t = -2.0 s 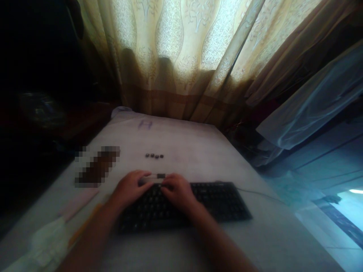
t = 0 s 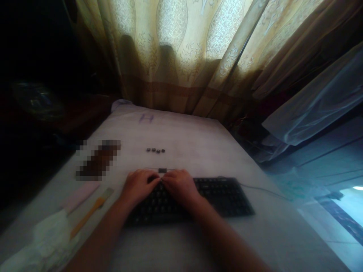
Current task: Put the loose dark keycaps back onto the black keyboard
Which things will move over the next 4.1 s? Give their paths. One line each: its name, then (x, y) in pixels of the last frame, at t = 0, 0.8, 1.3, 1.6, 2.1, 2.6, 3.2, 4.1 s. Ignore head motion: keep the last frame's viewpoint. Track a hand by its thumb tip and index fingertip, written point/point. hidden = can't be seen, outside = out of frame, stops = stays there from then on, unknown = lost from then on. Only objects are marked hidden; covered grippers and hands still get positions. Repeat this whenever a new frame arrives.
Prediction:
left hand: (159, 178)/(159, 179) (157, 179)/(158, 179) (149, 170)/(149, 174) (141, 163)/(142, 165) stops
right hand: (162, 181)/(163, 184) (162, 172)/(167, 181) (167, 153)/(165, 149) (166, 150)/(165, 151) (164, 152)/(163, 148) (166, 151)/(165, 152) (166, 153)/(165, 152) (169, 157)/(165, 155)

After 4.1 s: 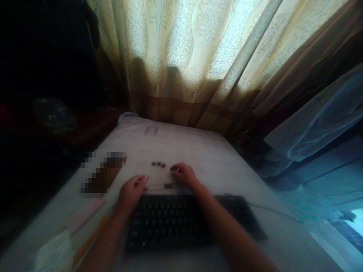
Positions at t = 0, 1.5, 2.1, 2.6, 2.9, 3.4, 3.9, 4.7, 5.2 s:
left hand: (147, 177)/(147, 179) (160, 197)/(161, 185) stops
right hand: (174, 172)/(170, 169) (165, 200)/(160, 198) (165, 199)/(163, 196) (166, 198)/(164, 197) (166, 200)/(164, 200) (163, 199)/(162, 197) (165, 198)/(163, 199) (167, 197)/(166, 199) (165, 199)/(164, 202)

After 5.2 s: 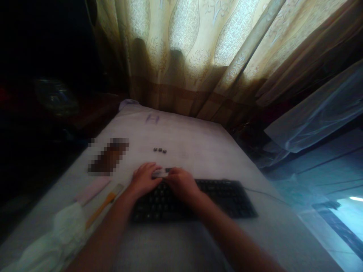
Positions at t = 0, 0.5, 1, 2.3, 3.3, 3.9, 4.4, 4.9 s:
left hand: (159, 179)/(161, 168) (155, 170)/(157, 163) (144, 157)/(148, 160) (158, 179)/(159, 168) (158, 180)/(161, 168) (158, 181)/(162, 166) (157, 181)/(162, 167) (153, 181)/(161, 166)
right hand: (166, 180)/(165, 183) (173, 167)/(169, 166) (168, 153)/(167, 149) (161, 181)/(158, 181) (163, 179)/(159, 180) (162, 180)/(160, 179) stops

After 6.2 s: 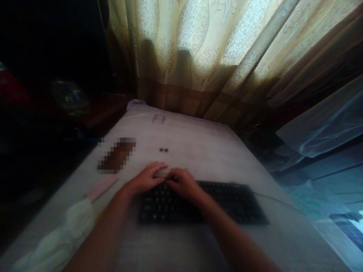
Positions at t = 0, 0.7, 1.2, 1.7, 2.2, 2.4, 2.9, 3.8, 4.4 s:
dark keycap: (166, 150) (166, 150) (166, 150) (166, 150) (166, 150) (163, 156) (161, 179) hidden hidden
left hand: (163, 181)/(167, 167) (165, 181)/(168, 167) (159, 172)/(162, 162) (148, 161)/(151, 157) (148, 161)/(151, 157) (152, 161)/(154, 158) (159, 178)/(158, 175) (159, 180)/(160, 178) (158, 182)/(160, 178)
right hand: (168, 183)/(165, 181) (167, 181)/(165, 178) (169, 174)/(167, 175) (170, 153)/(169, 148) (168, 151)/(167, 150) (165, 159)/(163, 157) (164, 182)/(161, 180) stops

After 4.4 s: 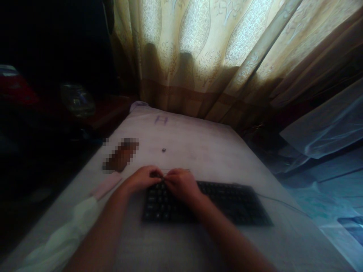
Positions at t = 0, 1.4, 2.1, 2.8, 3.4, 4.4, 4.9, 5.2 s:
dark keycap: (164, 150) (164, 150) (164, 150) (164, 150) (160, 154) (152, 179) hidden hidden
left hand: (161, 181)/(162, 178) (162, 179)/(162, 179) (161, 180)/(161, 178) (154, 163)/(153, 164) (153, 161)/(152, 163) (151, 178)/(150, 178) (150, 180)/(149, 177) (153, 175)/(148, 178)
right hand: (165, 182)/(162, 182) (165, 180)/(165, 181) (165, 181)/(164, 179) (166, 156)/(165, 154) (161, 155)/(160, 154) (153, 180)/(152, 180) (156, 178)/(152, 177) (187, 173)/(183, 170)

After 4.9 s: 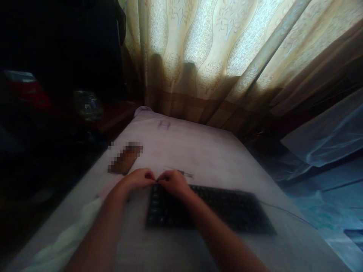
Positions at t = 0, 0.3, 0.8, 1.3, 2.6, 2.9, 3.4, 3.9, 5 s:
black keyboard: (208, 209) (208, 209) (205, 208) (223, 192) (245, 191) (246, 192) (246, 192) (226, 187) (202, 199)
left hand: (154, 183)/(153, 181) (157, 178)/(152, 181) (153, 191)/(148, 182) (188, 178)/(178, 170) (169, 178)/(166, 176) (154, 173)/(154, 168) (151, 178)/(151, 173) (171, 186)/(170, 177) (151, 204)/(143, 181)
right hand: (160, 182)/(156, 180) (191, 177)/(186, 174) (246, 192)/(247, 187) (254, 179)/(256, 179) (207, 188)/(202, 183) (199, 203)/(192, 198) (210, 200)/(209, 189) (277, 192)/(280, 190) (247, 191)/(241, 198)

